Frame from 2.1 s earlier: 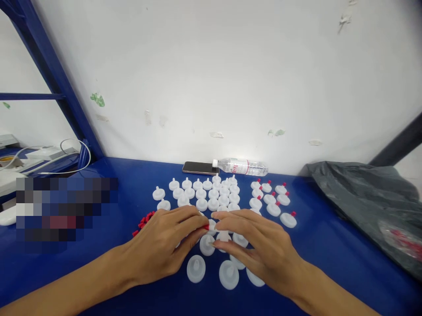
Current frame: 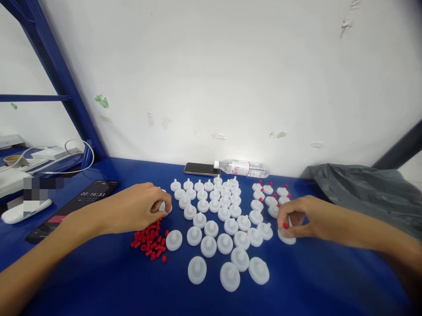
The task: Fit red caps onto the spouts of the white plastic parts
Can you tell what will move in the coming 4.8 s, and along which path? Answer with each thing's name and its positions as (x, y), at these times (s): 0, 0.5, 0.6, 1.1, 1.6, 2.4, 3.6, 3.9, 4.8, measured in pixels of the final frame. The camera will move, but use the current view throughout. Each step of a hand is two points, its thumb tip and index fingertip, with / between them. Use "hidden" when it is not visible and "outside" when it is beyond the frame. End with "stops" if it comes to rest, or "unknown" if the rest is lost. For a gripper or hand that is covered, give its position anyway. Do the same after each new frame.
white plastic spout part: (265, 231) (267, 231) (269, 225) (267, 213) (233, 226) (235, 228) (226, 242) (229, 225) (276, 230)
small red cap: (286, 226) hidden hidden hidden hidden hidden (299, 231) stops
small red cap: hidden hidden hidden hidden (195, 216) hidden (212, 241) (213, 223) (274, 222)
left hand: (165, 212)/(163, 219) (162, 214)/(155, 223) (162, 213)/(156, 223) (163, 214)/(158, 224) (192, 221)/(194, 223) (220, 230)/(228, 224) (198, 233)/(214, 242) (208, 225)/(215, 222) (177, 215)/(167, 229)
right hand: (280, 235)/(286, 236) (266, 231)/(271, 235) (268, 224)/(276, 230) (261, 215)/(260, 213) (235, 237)/(234, 225) (232, 247)/(233, 220) (215, 260)/(230, 238) (224, 231)/(220, 221) (271, 224)/(274, 228)

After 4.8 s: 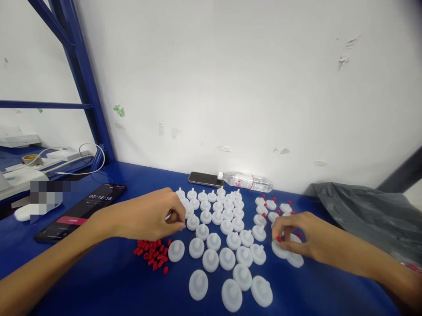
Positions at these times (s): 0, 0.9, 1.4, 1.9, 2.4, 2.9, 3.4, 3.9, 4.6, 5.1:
white plastic spout part: (259, 233) (258, 231) (246, 230) (235, 242) (234, 242) (230, 245) (235, 239) (289, 207) (301, 232) (302, 232)
small red cap: hidden (179, 239) (190, 215) (203, 224) (218, 235) (220, 240) (220, 232) (290, 199) hidden hidden
left hand: (183, 224)/(172, 238) (175, 235)/(177, 244) (183, 217)/(186, 220) (207, 230)/(220, 229) (216, 238)/(219, 232) (207, 237)/(211, 251) (215, 234)/(215, 237) (196, 220)/(188, 231) (167, 245)/(171, 248) (174, 230)/(176, 235)
right hand: (276, 241)/(278, 246) (267, 242)/(257, 231) (247, 235)/(237, 232) (236, 255)/(231, 242) (236, 254)/(231, 238) (235, 257)/(223, 235) (236, 247)/(223, 228) (287, 200)/(290, 202) (297, 220)/(300, 224) (261, 253)/(259, 246)

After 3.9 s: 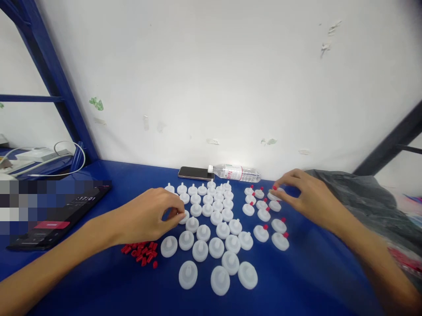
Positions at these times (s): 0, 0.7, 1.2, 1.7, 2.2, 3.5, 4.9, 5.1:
white plastic spout part: (274, 195) (285, 217) stops
white plastic spout part: (245, 240) (245, 240) (246, 239) (249, 205) (225, 237) (218, 243) (250, 221) (251, 220)
small red cap: (275, 187) hidden hidden hidden (291, 210) stops
small red cap: hidden hidden hidden (193, 199) hidden (203, 241) hidden hidden
left hand: (184, 214)/(177, 225) (155, 240)/(160, 243) (163, 225)/(165, 230) (189, 200)/(193, 203) (203, 232)/(214, 229) (190, 237)/(202, 243) (151, 240)/(155, 243) (159, 236)/(159, 243)
right hand: (273, 189)/(276, 190) (282, 206)/(285, 209) (247, 239)/(246, 233) (246, 209)/(244, 209) (216, 256)/(220, 233) (218, 251)/(218, 266) (246, 217)/(246, 215) (238, 226)/(237, 223)

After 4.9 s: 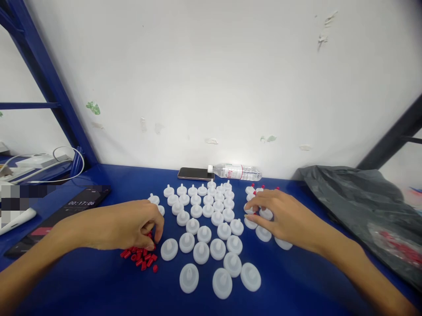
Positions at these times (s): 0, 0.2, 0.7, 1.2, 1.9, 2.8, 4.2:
white plastic spout part: (237, 226) (237, 227) (229, 225) (218, 246) (222, 240) (219, 251) (241, 220)
small red cap: hidden hidden (192, 220) (207, 243) (210, 241) (205, 248) (246, 214)
left hand: (151, 244)/(155, 247) (159, 239)/(159, 246) (188, 223)/(193, 224) (202, 242)/(209, 241) (204, 243)/(209, 240) (188, 244)/(209, 249) (159, 251)/(158, 258)
right hand: (247, 217)/(247, 215) (239, 227)/(238, 224) (228, 230)/(224, 221) (212, 264)/(226, 248) (218, 257)/(223, 242) (228, 252)/(225, 273) (243, 215)/(244, 221)

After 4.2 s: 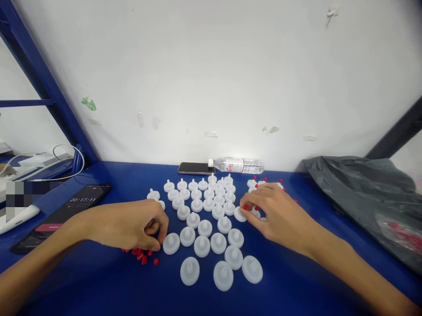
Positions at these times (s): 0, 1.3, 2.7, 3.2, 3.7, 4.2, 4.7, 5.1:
white plastic spout part: (236, 237) (227, 223) (217, 238) (217, 245) (228, 214) (245, 224) (249, 233) (246, 234)
small red cap: hidden (202, 223) (203, 235) (201, 239) (217, 214) (246, 216) (253, 226) (251, 227)
small red cap: (156, 262) (156, 262) (156, 262) (156, 262) (156, 262) (157, 261) (158, 260) (184, 222)
left hand: (159, 246)/(158, 252) (200, 222)/(204, 224) (196, 231)/(207, 231) (195, 233)/(207, 240) (197, 230)/(198, 224) (145, 281)/(160, 280) (155, 268)/(161, 272) (184, 229)/(180, 229)
right hand: (244, 209)/(245, 214) (226, 232)/(223, 213) (225, 244)/(217, 251) (224, 254)/(217, 269) (232, 220)/(219, 210) (242, 220)/(246, 222) (251, 229)/(254, 235) (241, 231)/(239, 225)

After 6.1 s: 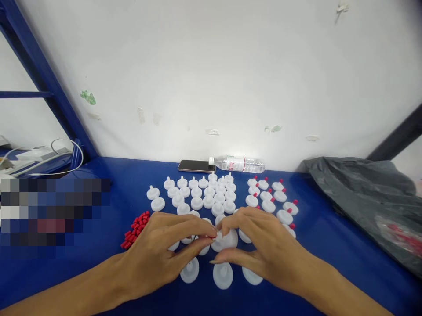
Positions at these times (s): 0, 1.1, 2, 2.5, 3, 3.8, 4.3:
white plastic spout part: (226, 240) (220, 237) (241, 198) (240, 205) stops
white plastic spout part: (253, 273) (253, 273) (253, 273) (253, 273) (252, 270) (228, 232) (221, 241)
small red cap: (212, 237) (206, 235) (245, 192) (244, 195) (242, 199) stops
small red cap: hidden hidden hidden hidden (155, 243) (199, 213) (212, 238)
left hand: (211, 237)/(218, 238) (190, 234)/(208, 234) (181, 201)/(187, 202) (178, 218)/(161, 231) (154, 250)/(153, 250) (195, 214)/(205, 215) (205, 237)/(223, 242)
right hand: (215, 263)/(221, 237) (233, 241)/(220, 256) (243, 193)/(243, 194) (243, 196)/(242, 194) (258, 293)/(249, 270) (225, 244)/(227, 223) (216, 259)/(225, 240)

